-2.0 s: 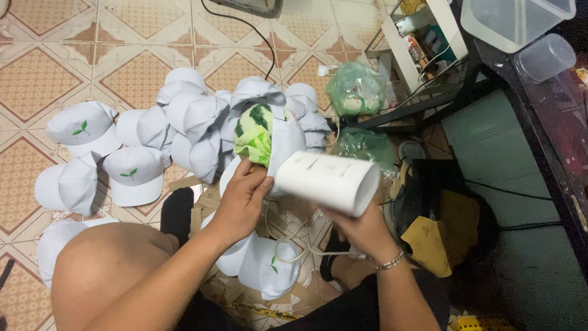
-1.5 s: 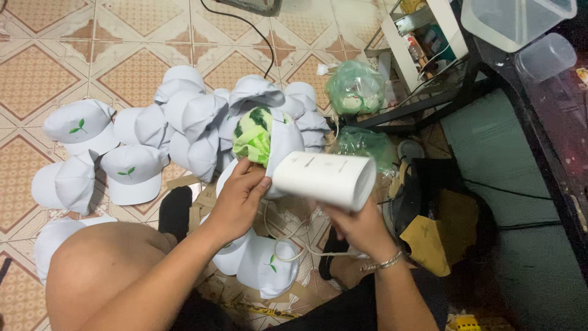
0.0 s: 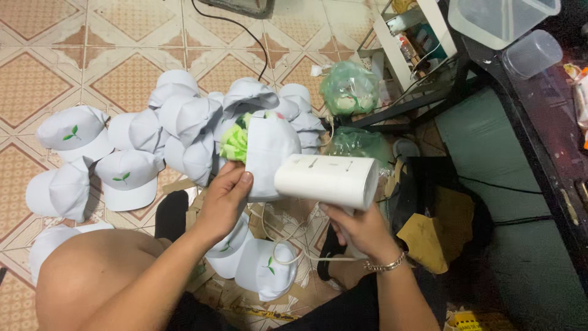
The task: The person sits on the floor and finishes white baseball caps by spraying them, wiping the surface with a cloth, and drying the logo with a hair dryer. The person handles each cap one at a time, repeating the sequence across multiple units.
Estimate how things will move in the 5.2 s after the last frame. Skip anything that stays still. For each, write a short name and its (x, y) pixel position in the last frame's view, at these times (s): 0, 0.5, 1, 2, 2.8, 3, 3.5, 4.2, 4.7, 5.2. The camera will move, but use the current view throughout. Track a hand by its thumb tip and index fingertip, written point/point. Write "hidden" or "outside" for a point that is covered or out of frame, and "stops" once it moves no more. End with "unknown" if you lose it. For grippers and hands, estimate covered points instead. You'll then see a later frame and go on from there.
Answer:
white baseball cap with sprout logo: (271, 154) (277, 160) (279, 172) (257, 134) (233, 142) (229, 141) (232, 143) (235, 143) (234, 136) (230, 141)
white handheld steamer (dryer): (327, 181) (350, 161) (383, 147) (359, 160) (319, 156) (303, 175) (315, 169) (303, 186) (316, 172) (317, 163)
green and brown plush cloth bundle: (234, 142) (241, 142) (237, 143) (279, 177) (263, 179) (261, 180) (257, 182) (244, 183) (251, 177) (258, 180)
left hand: (251, 174)/(258, 181) (252, 178)/(262, 180) (237, 161)/(256, 167) (246, 167)/(252, 156) (226, 161)/(230, 157) (223, 160)/(229, 157) (220, 161)/(227, 160) (211, 154)/(225, 146) (212, 156)/(229, 153) (222, 160)/(226, 155)
right hand: (327, 201)/(330, 200) (339, 185)/(342, 189) (359, 165)/(360, 166) (314, 170)/(318, 174) (310, 183)/(312, 169) (305, 195)/(306, 173) (315, 191)/(316, 171) (308, 206)/(310, 179) (312, 197)/(317, 172) (308, 193)/(311, 179)

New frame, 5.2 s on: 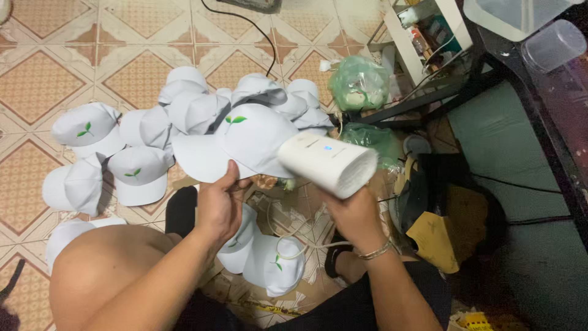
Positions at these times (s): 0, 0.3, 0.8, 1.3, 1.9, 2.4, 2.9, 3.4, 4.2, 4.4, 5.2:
white baseball cap with sprout logo: (241, 143) (242, 145) (243, 151) (253, 146) (294, 160) (273, 153) (243, 143) (251, 149) (251, 147) (252, 149) (247, 149)
white handheld steamer (dryer): (328, 165) (306, 179) (333, 164) (346, 163) (401, 151) (358, 161) (313, 177) (339, 170) (334, 173) (325, 180) (331, 176)
green and brown plush cloth bundle: (268, 182) (268, 185) (268, 189) (273, 191) (289, 211) (247, 201) (245, 198) hidden hidden hidden (241, 205)
left hand: (232, 162)/(236, 157) (234, 165)/(238, 159) (234, 165)/(237, 161) (234, 162)/(243, 159) (243, 152)/(261, 150) (239, 150)/(260, 144) (240, 152)/(239, 139) (251, 160)/(247, 142) (248, 159)/(240, 144) (249, 162)/(245, 143) (243, 164)/(241, 145)
right hand: (318, 196)/(321, 182) (311, 206)/(313, 190) (324, 190)/(327, 174) (338, 189)/(341, 181) (361, 171)/(362, 170) (332, 180)/(335, 173) (317, 207)/(319, 192) (329, 202)/(329, 194) (329, 204)/(333, 187) (328, 208)/(336, 188) (327, 206)/(328, 196)

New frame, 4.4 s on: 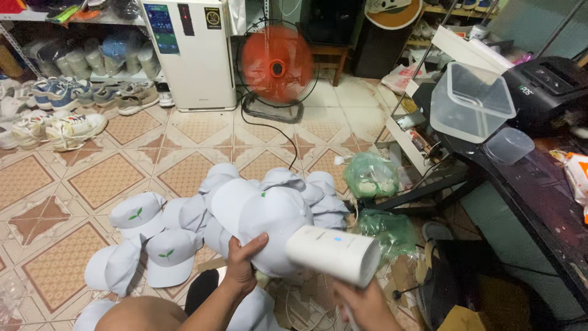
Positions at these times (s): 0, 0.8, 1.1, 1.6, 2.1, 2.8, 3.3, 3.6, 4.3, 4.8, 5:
white baseball cap with sprout logo: (266, 225) (262, 225) (260, 220) (272, 231) (266, 229) (260, 228) (244, 218) (238, 220) (255, 231) outside outside
white handheld steamer (dryer): (333, 255) (336, 250) (323, 259) (354, 245) (346, 246) (353, 244) (336, 247) (319, 269) (320, 275) (321, 280) (321, 282)
green and brown plush cloth bundle: hidden (255, 277) hidden hidden hidden (271, 285) (282, 263) (227, 275) hidden hidden hidden
left hand: (263, 237)/(261, 221) (258, 238)/(257, 222) (257, 235)/(257, 221) (258, 243)/(261, 223) (245, 241)/(259, 218) (221, 231)/(244, 213) (206, 229)/(224, 209) (208, 222)/(221, 211) (294, 266)/(273, 243) outside outside
right hand: (336, 283)/(344, 263) (334, 280)/(335, 270) (332, 290)/(335, 268) (350, 272)/(354, 255) (347, 272)/(347, 270) (352, 266)/(348, 263) (336, 260)/(332, 261) (326, 289)/(329, 283) (321, 244)/(303, 246) outside/(427, 323) outside

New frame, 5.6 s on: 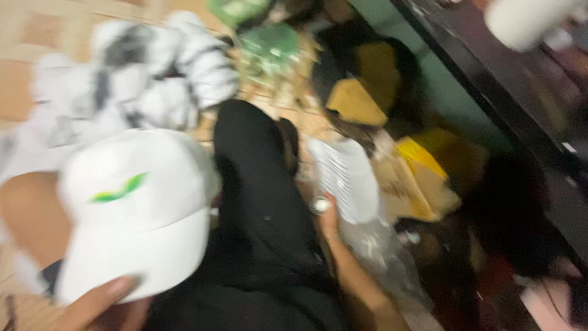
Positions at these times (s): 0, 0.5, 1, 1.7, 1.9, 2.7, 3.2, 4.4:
white baseball cap with sprout logo: (136, 216) (65, 243) (51, 253) outside outside outside outside (56, 250)
silver spray can: (321, 205) (347, 185) (284, 212) (70, 272) (59, 253) (82, 297) (36, 298) (173, 171)
left hand: (119, 271)/(119, 227) (102, 316)/(78, 246) (116, 308)/(78, 267) outside/(25, 303) outside/(15, 307) outside (87, 330)/(65, 286) (137, 302)/(111, 276)
right hand: (324, 197)/(324, 185) (362, 188)/(384, 143) (281, 208)/(307, 136) (72, 280)/(10, 248) (67, 280)/(4, 244) (91, 296)/(26, 276) (57, 307)/outside (137, 157)/(132, 99)

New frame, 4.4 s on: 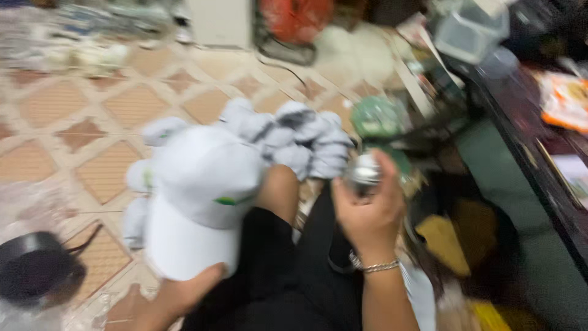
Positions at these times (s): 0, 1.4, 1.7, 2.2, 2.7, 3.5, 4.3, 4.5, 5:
white baseball cap with sprout logo: (202, 198) (275, 263) (276, 263) (358, 192) (238, 157) (219, 196) (315, 174) (353, 212) (353, 242)
green and brown plush cloth bundle: hidden (265, 209) (258, 216) (208, 269) (285, 321) stops
brown cardboard strip: hidden hidden hidden hidden hidden hidden (376, 175) (367, 194) (345, 233)
left hand: (218, 271)/(211, 239) (272, 249)/(281, 202) (279, 238)/(270, 217) (210, 270)/(217, 253) (251, 195)/(255, 206) (227, 217)/(211, 212) (285, 220)/(292, 222) (312, 256)/(315, 253) (312, 266)/(314, 260)
right hand: (337, 177)/(376, 151) (291, 260)/(295, 256) (298, 254)/(301, 250) (385, 205)/(390, 202) (269, 197)/(266, 193) (295, 202)/(295, 200) (376, 173)/(363, 171) (369, 206)/(373, 198) (345, 242)/(348, 220)

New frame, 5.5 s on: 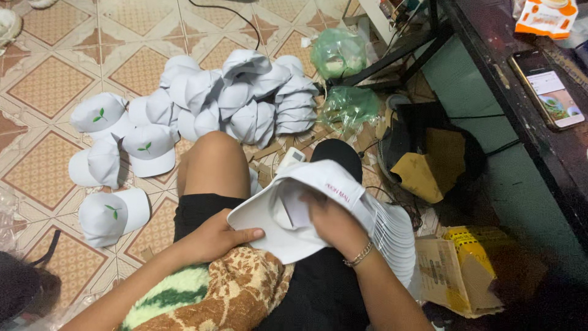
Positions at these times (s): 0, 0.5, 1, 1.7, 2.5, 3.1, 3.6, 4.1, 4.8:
white baseball cap with sprout logo: (299, 210) (294, 206) (289, 214) (289, 206) (282, 209) (273, 179) (283, 176) (276, 185) (275, 201)
brown cardboard strip: (296, 196) (299, 201) (288, 214) (263, 210) (258, 209) (269, 190) (278, 192) (276, 202) (274, 212)
left hand: (261, 234)/(265, 233) (256, 235)/(263, 219) (260, 242)/(266, 235) (254, 229)/(236, 196) (256, 226)/(237, 198) (245, 195)/(235, 189) (259, 200)/(253, 192) (249, 199)/(244, 202) (240, 203)/(226, 185)
right hand: (306, 201)/(304, 193) (304, 197)/(302, 191) (280, 212)/(282, 207) (271, 224)/(269, 204) (269, 224)/(271, 206) (291, 210)/(332, 196) (301, 186)/(306, 181) (303, 196)/(307, 201) (301, 195)/(319, 189)

